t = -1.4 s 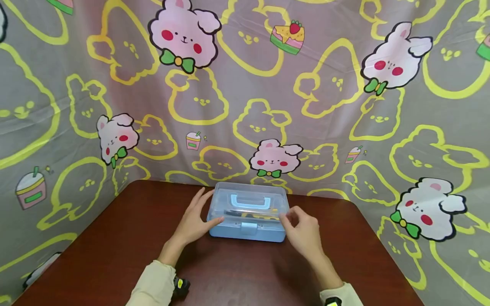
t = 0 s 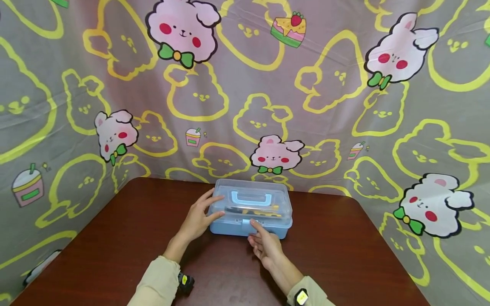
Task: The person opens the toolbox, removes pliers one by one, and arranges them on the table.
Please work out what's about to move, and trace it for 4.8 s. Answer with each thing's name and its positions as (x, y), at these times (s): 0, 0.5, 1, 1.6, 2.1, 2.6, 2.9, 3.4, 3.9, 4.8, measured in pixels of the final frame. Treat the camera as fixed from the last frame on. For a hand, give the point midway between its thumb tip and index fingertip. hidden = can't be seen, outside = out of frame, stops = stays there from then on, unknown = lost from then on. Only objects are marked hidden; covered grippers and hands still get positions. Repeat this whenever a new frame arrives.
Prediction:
blue toolbox with clear lid: (250, 210) (250, 210) (251, 210) (251, 210) (251, 210) (251, 212) (251, 213) (252, 218) stops
left hand: (224, 206) (224, 206) (222, 203) (215, 205) (217, 212) (216, 213) (215, 213) (214, 209) (214, 202) (214, 192)
right hand: (251, 228) (251, 230) (249, 235) (286, 225) (283, 219) (285, 220) (286, 219) (293, 217) (292, 211) (295, 202)

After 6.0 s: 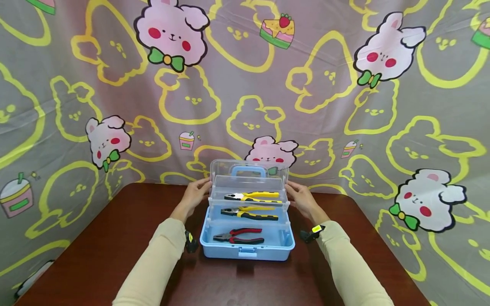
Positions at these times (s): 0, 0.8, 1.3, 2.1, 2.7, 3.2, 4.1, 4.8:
yellow and black pliers: (252, 197) (252, 197) (252, 197) (252, 197) (252, 197) (252, 197) (251, 185) (256, 182)
left hand: (211, 180) (214, 191) (215, 193) (209, 193) (214, 223) (218, 230) stops
right hand: (284, 183) (279, 194) (278, 196) (290, 186) (274, 182) (262, 184) (260, 187) (265, 185)

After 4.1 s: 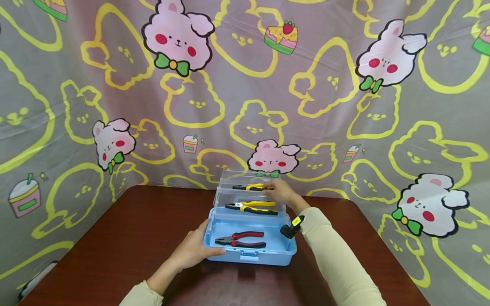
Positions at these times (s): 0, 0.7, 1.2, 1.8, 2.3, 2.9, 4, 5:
yellow and black pliers: (255, 187) (260, 184) (277, 183) (300, 189) (315, 198) (322, 211) (323, 215) (328, 218)
right hand: (262, 190) (267, 188) (284, 188) (309, 194) (323, 204) (330, 217) (330, 222) (315, 202)

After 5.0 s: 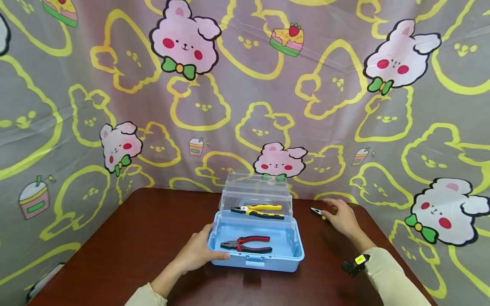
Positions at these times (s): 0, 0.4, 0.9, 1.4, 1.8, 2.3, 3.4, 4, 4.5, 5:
yellow and black pliers: (256, 211) (256, 211) (256, 211) (256, 211) (256, 211) (257, 211) (261, 209) (274, 207) (297, 209) (319, 216)
right hand: (323, 206) (313, 203) (300, 203) (279, 207) (268, 207) (264, 212) (270, 208) (285, 208) (308, 210) (328, 217)

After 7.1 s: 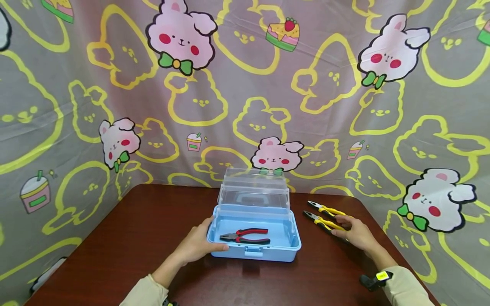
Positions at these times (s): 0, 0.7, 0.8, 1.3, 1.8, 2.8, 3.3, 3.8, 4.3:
right hand: (333, 225) (313, 217) (311, 215) (295, 216) (275, 217) (247, 232) (246, 235) stops

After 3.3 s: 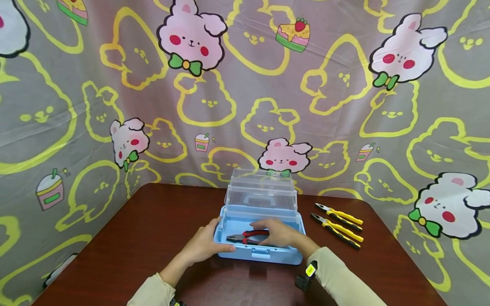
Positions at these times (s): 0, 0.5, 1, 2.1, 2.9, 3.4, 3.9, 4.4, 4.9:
red and black pliers: (251, 237) (251, 238) (251, 237) (264, 231) (287, 224) (308, 223) (332, 229) (337, 238) (331, 244)
right hand: (253, 237) (255, 241) (254, 240) (270, 232) (292, 226) (313, 225) (335, 232) (342, 242) (335, 249)

